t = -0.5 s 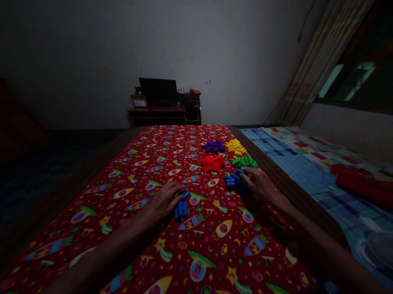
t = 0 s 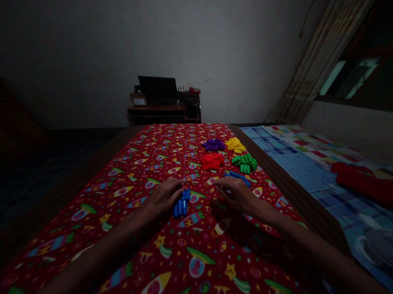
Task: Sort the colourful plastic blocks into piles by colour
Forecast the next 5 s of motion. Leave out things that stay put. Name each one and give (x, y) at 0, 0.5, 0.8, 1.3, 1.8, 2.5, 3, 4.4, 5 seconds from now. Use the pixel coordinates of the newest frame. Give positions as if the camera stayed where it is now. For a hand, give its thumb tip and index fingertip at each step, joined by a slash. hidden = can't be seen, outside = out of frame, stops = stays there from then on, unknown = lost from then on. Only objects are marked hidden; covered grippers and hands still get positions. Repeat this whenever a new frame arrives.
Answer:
blue three-tube plastic block: (181, 208) (181, 207) (186, 205) (214, 183) hidden hidden hidden hidden hidden
blue plastic block: (186, 194) (212, 183) (227, 176) hidden hidden hidden hidden hidden hidden
left hand: (183, 189)/(186, 183) (182, 208)/(182, 203) (185, 213)/(190, 199) (215, 193)/(213, 175) (189, 192)/(192, 193) (171, 182)/(176, 180) (139, 176)/(144, 175) (140, 176)/(145, 175) (134, 173)/(138, 173)
right hand: (219, 189)/(212, 188) (194, 197)/(186, 195) (230, 177)/(220, 170) (235, 180)/(226, 171) (247, 172)/(245, 169) (272, 144)/(268, 156) (228, 175)/(233, 183) (277, 142)/(269, 143) (258, 148)/(254, 151)

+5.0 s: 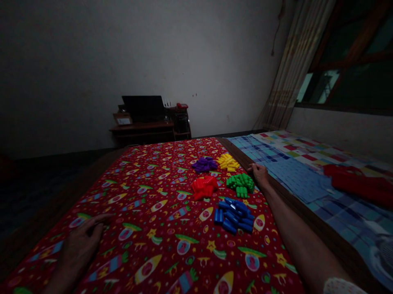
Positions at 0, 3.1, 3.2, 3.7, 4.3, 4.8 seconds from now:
heap of colourful plastic blocks: (223, 187) (211, 190) (211, 190) (201, 196) (198, 195) (188, 193)
left hand: (106, 221)/(113, 218) (83, 223)/(87, 220) (83, 225)/(88, 219) (86, 225)/(90, 218) (252, 260)/(256, 247) (196, 211)/(199, 206)
right hand: (252, 164)/(248, 166) (184, 158)/(186, 167) (181, 154)/(182, 163) (172, 167)/(172, 175) (213, 168)/(205, 173) (217, 164)/(213, 168)

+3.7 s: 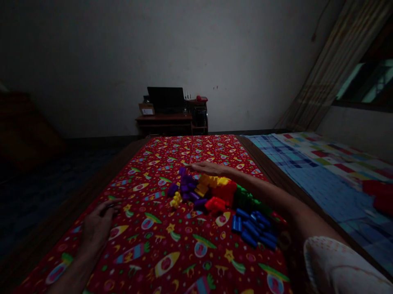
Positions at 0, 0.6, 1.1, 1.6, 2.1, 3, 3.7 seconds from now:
heap of colourful plastic blocks: (222, 200) (216, 195) (207, 190) (189, 191) (186, 195) (170, 192) (155, 207)
left hand: (115, 207)/(119, 201) (275, 281)/(280, 267) (214, 213)/(217, 208) (173, 193)/(175, 182) (227, 239)/(231, 230) (137, 202)/(143, 188) (122, 195)/(129, 185)
right hand: (194, 165)/(191, 172) (235, 170)/(225, 173) (238, 165)/(232, 168) (185, 172)/(179, 177) (238, 232)/(231, 207) (202, 156)/(200, 162) (144, 185)/(139, 183)

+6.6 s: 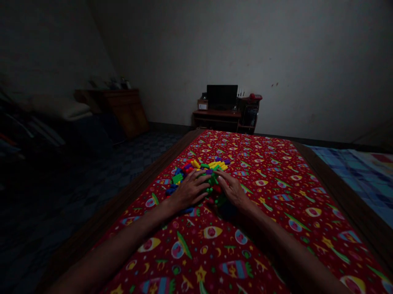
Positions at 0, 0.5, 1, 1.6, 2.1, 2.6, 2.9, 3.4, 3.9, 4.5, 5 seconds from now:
heap of colourful plastic blocks: (199, 181) (199, 187) (198, 189) (204, 187) (201, 186) (201, 186) (201, 186) (202, 186) (217, 189) (212, 190) (223, 194)
left hand: (207, 194)/(211, 188) (179, 175)/(181, 169) (192, 153)/(197, 154) (191, 197)/(195, 177) (174, 176)/(177, 168) (172, 175)/(175, 170) (171, 175)/(175, 170) (179, 171)/(184, 165) (208, 168)/(217, 165) (177, 182)/(179, 174) (224, 177)/(228, 174)
right hand: (218, 178)/(212, 172) (210, 160)/(210, 169) (216, 219)/(214, 190) (215, 203)/(215, 183) (264, 186)/(259, 183) (274, 189)/(272, 183) (295, 189)/(296, 184) stops

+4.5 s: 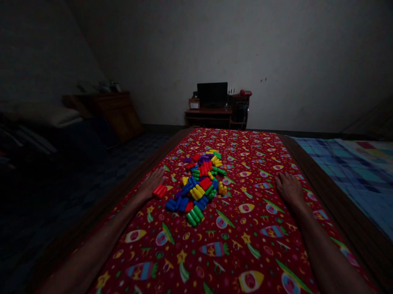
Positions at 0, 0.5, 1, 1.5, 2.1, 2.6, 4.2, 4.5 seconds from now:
heap of colourful plastic blocks: (199, 185) (208, 187) (218, 193) (231, 187) (229, 185) (228, 185) (226, 175) (225, 178)
left hand: (164, 179)/(167, 172) (206, 170)/(212, 168) (195, 230)/(200, 197) (229, 202)/(229, 174) (194, 154)/(197, 150) (177, 161)/(177, 157) (244, 198)/(251, 192) (205, 167)/(207, 156)

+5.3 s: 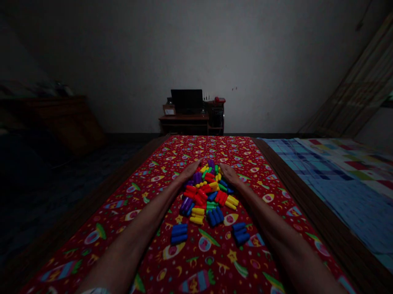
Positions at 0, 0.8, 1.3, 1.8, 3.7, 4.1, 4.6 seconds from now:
yellow plastic block: hidden hidden hidden hidden (221, 179) (222, 176) (235, 170)
right hand: (220, 161)/(214, 168) (220, 224)/(216, 195) (224, 178)/(220, 172) (238, 168)/(233, 176) unknown

